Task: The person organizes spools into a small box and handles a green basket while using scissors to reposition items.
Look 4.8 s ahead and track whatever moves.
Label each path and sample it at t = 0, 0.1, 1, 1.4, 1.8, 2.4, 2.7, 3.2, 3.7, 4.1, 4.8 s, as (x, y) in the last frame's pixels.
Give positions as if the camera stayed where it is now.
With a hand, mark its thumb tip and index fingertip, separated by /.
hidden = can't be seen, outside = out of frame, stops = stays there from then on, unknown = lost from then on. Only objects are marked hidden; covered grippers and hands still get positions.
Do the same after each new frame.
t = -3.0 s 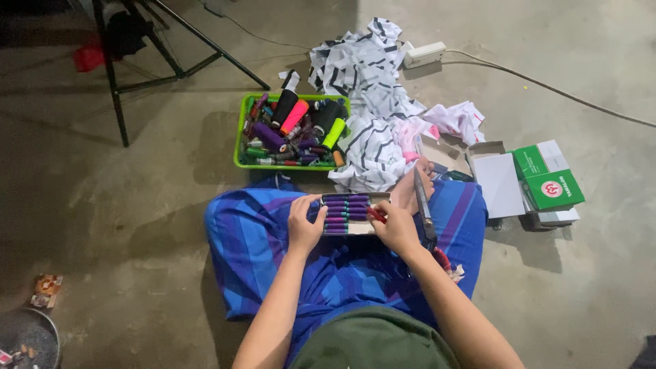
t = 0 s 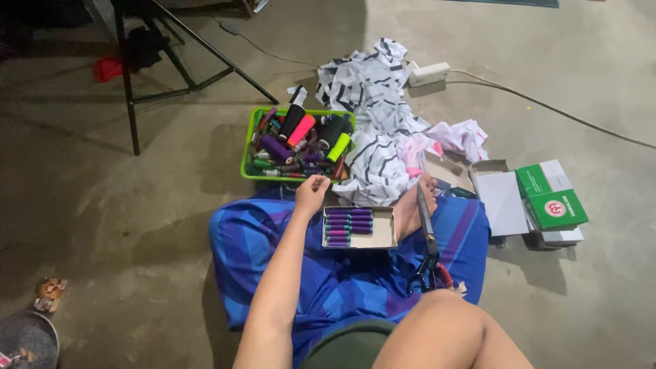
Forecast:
small purple thread spool: hidden hidden hidden hidden hidden hidden hidden (298, 169) (353, 191) (369, 210) (364, 232)
left hand: (328, 180)/(326, 180) (330, 181)/(328, 181) (326, 182)/(327, 183) (347, 178)/(344, 170) (409, 218)/(402, 189) (308, 197)/(296, 184) (310, 176)/(306, 174) (306, 169)/(300, 170) (342, 186)/(338, 194) (354, 207)/(350, 214) (322, 207)/(321, 213)

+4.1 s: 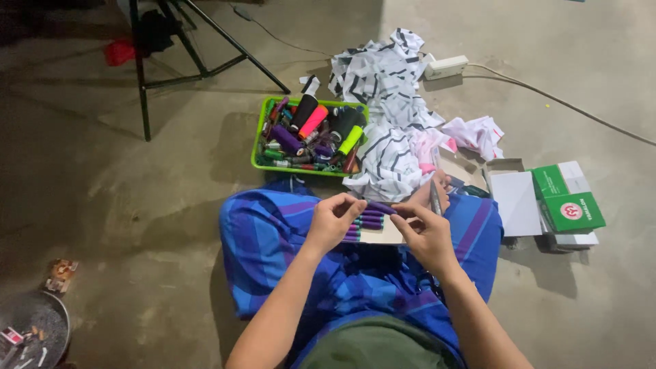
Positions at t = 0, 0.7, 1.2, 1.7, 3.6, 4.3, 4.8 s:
small purple thread spool: (379, 207) (372, 229) (370, 229) (360, 233) stops
small open cardboard box: (371, 223) (368, 221) (368, 222) (357, 225) stops
left hand: (364, 204)/(360, 211) (330, 201)/(329, 207) (335, 207)/(332, 207) (334, 221)/(325, 214) (414, 263)/(398, 222) (255, 151)/(252, 147) (269, 157)/(263, 150)
right hand: (391, 218)/(392, 209) (380, 233)/(383, 229) (378, 236)/(385, 229) (387, 221)/(396, 214) (406, 193)/(402, 173) (354, 166)/(340, 146) (293, 151)/(301, 139)

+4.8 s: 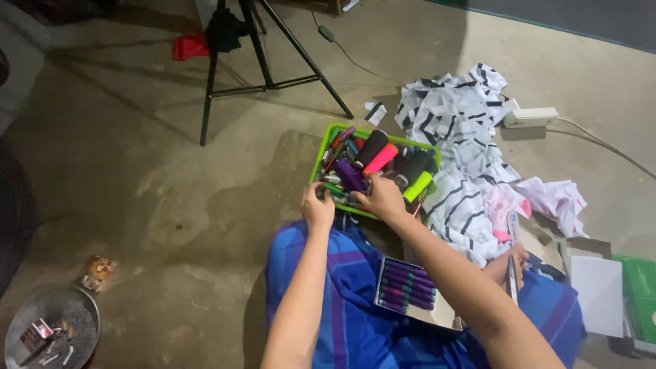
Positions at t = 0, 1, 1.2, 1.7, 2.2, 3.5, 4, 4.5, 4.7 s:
large purple thread cone: (350, 175) (321, 162) (325, 157) (336, 166) (343, 171) (324, 166) (329, 165) (330, 150) (330, 149)
left hand: (327, 193)/(323, 186) (326, 177)/(309, 175) (336, 162)/(315, 145) (333, 170)/(322, 170) (331, 181)/(328, 169) (334, 180)/(330, 176) (335, 175)/(324, 166) (348, 170)/(345, 167) (355, 179)/(349, 169)
right hand: (358, 196)/(368, 183) (351, 204)/(351, 195) (370, 209)/(368, 200) (431, 221)/(430, 211) (469, 252)/(469, 241) (434, 236)/(432, 225) (441, 248)/(438, 235) (468, 263)/(467, 250) (467, 263)/(466, 251)

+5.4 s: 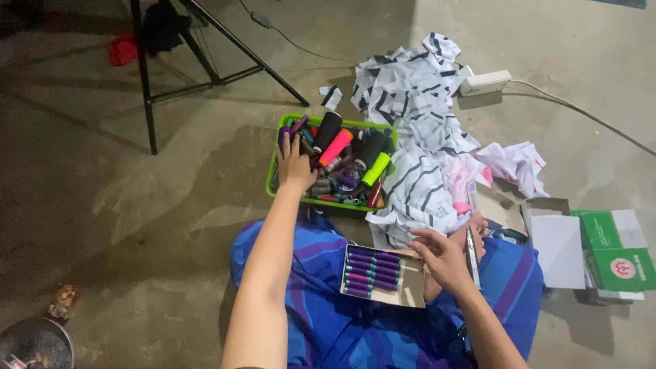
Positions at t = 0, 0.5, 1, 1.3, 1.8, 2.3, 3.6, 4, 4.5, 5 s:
small purple thread spool: hidden (313, 163) (369, 214) (415, 248) (447, 284) (467, 303) (450, 300) (463, 299) (456, 300) (433, 279)
left hand: (317, 170)/(307, 160) (313, 169)/(307, 167) (364, 222)/(361, 210) (415, 262)/(411, 234) (445, 287)/(448, 279) (471, 328)/(463, 314) (447, 308)/(433, 268) (454, 318)/(432, 252) (453, 305)/(439, 260) (437, 291)/(432, 266)
right hand: (414, 243)/(412, 229) (412, 247)/(410, 233) (401, 238)/(401, 214) (424, 254)/(423, 236) (446, 290)/(450, 274) (468, 299)/(470, 294) (473, 314)/(475, 308) (485, 316)/(489, 307) (474, 317)/(477, 311) (463, 306)/(475, 283)

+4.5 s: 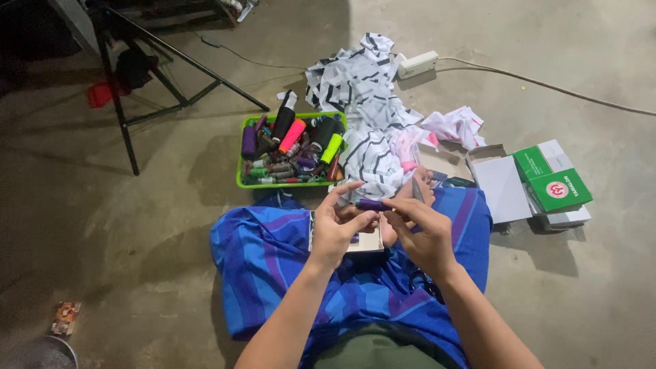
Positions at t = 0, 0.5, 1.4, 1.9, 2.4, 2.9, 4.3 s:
large black scissors: (422, 251) (422, 251) (430, 235) (437, 237) (435, 248) (432, 258) (430, 257)
small purple thread spool: (372, 205) (364, 203) (357, 189) (352, 189) (346, 191) (344, 192) (350, 202)
left hand: (375, 213)/(361, 183) (367, 211)/(362, 194) (360, 198)/(357, 186) (353, 198)/(352, 184) (346, 199)/(346, 184) (343, 201)/(344, 184) (351, 212)/(353, 196)
right hand: (383, 211)/(381, 202) (393, 222)/(402, 203) (421, 275)/(439, 243) (451, 269)/(442, 241) (492, 282)/(449, 253) (486, 285)/(444, 258) (479, 287)/(443, 256)

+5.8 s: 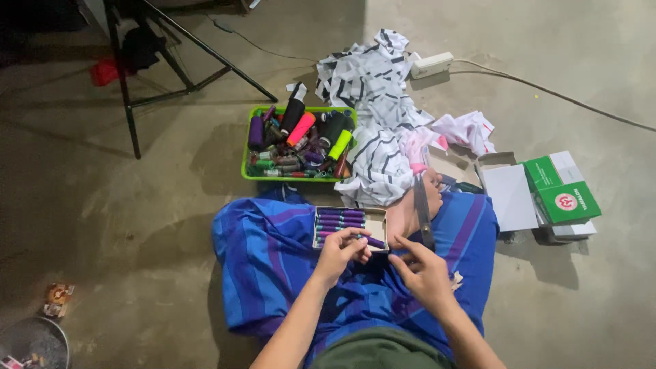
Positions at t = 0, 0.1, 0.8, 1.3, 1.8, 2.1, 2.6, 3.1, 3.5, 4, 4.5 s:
small purple thread spool: (372, 242) (370, 241) (369, 231) (353, 243) stops
left hand: (365, 239)/(369, 234) (363, 240)/(368, 235) (319, 218)/(315, 211) (315, 223)/(310, 218) (315, 222)/(310, 215) (296, 195)/(292, 185) (284, 250)/(276, 242) (332, 223)/(337, 208) (312, 216)/(310, 210) (333, 249)/(327, 240) (341, 254)/(339, 246)
right hand: (391, 258)/(394, 237) (385, 253)/(387, 235) (379, 239)/(376, 229) (364, 248)/(362, 241) (358, 245)/(363, 241) (354, 247)/(361, 243) (349, 247)/(355, 239) (348, 247)/(355, 241) (348, 247)/(354, 239) (359, 261)/(360, 254) (358, 260)/(358, 247)

